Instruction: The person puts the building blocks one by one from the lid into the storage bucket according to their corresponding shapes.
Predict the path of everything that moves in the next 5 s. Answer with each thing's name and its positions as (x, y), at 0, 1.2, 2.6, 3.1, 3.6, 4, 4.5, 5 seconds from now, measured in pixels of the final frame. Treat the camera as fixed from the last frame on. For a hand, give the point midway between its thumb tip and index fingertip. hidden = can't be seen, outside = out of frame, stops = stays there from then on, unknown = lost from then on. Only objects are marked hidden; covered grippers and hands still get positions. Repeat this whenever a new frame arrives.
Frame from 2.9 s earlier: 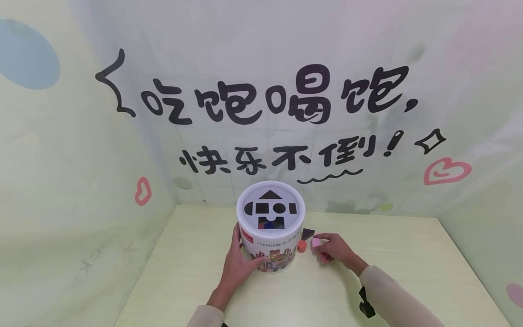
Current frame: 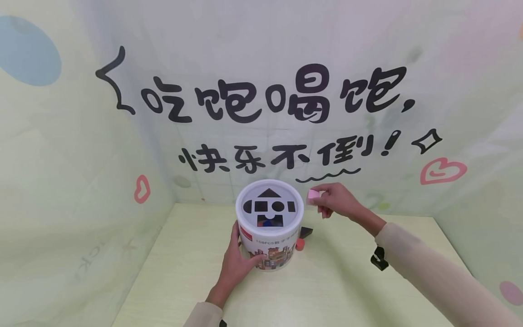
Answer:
pink cube block: (313, 196) (286, 196) (262, 202) hidden hidden hidden hidden hidden
right hand: (301, 198) (274, 201) (252, 208) (261, 200) (268, 198) (269, 196) (289, 190) (296, 199)

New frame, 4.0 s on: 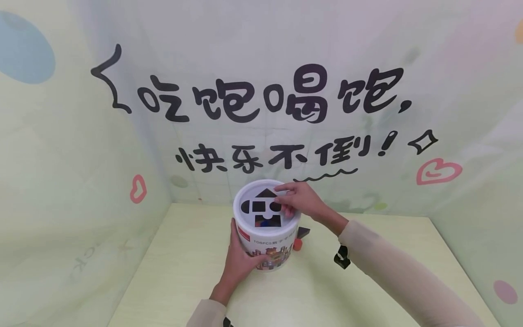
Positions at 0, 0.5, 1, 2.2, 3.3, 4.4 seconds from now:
right hand: (267, 196) (286, 190) (294, 199) (288, 229) (287, 242) (289, 241)

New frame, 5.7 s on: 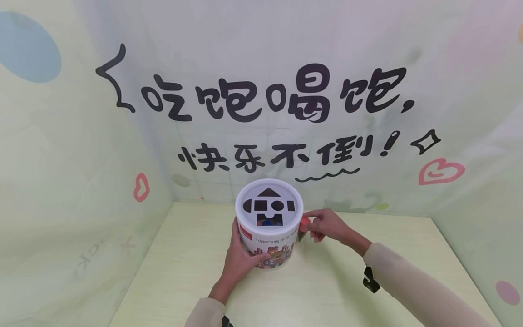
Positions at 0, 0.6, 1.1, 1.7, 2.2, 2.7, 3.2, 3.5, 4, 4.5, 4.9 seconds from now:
red cylinder block: (305, 223) (311, 211) (311, 203) (302, 199) (290, 199) (284, 199) (275, 203) hidden hidden hidden hidden
right hand: (294, 224) (301, 211) (302, 203) (293, 199) (281, 199) (273, 200) (270, 199) (272, 199) (285, 191) (294, 193) (293, 203)

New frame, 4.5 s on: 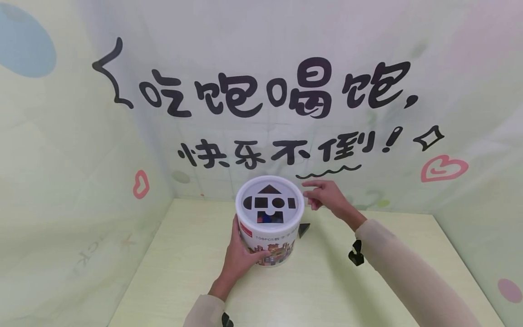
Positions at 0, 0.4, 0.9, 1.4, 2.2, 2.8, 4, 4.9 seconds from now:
dark triangular block: (304, 229) (304, 229) (304, 229) (304, 229) (303, 228) (304, 225) (308, 205) (307, 185)
right hand: (295, 190) (293, 200) (295, 214) (296, 224) (296, 229) (299, 226) (304, 206) (302, 185)

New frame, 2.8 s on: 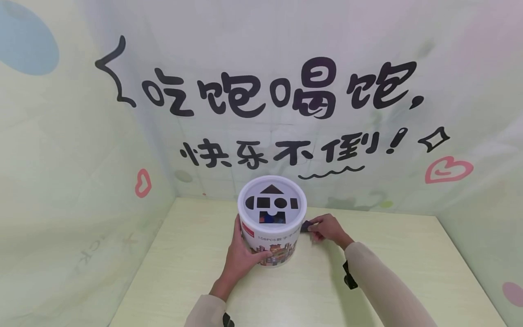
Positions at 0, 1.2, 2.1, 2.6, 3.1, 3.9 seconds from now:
dark triangular block: (306, 226) (311, 206) (309, 186) (304, 179) (291, 182) (273, 185)
right hand: (301, 227) (306, 207) (305, 186) (300, 180) (287, 183) (268, 186)

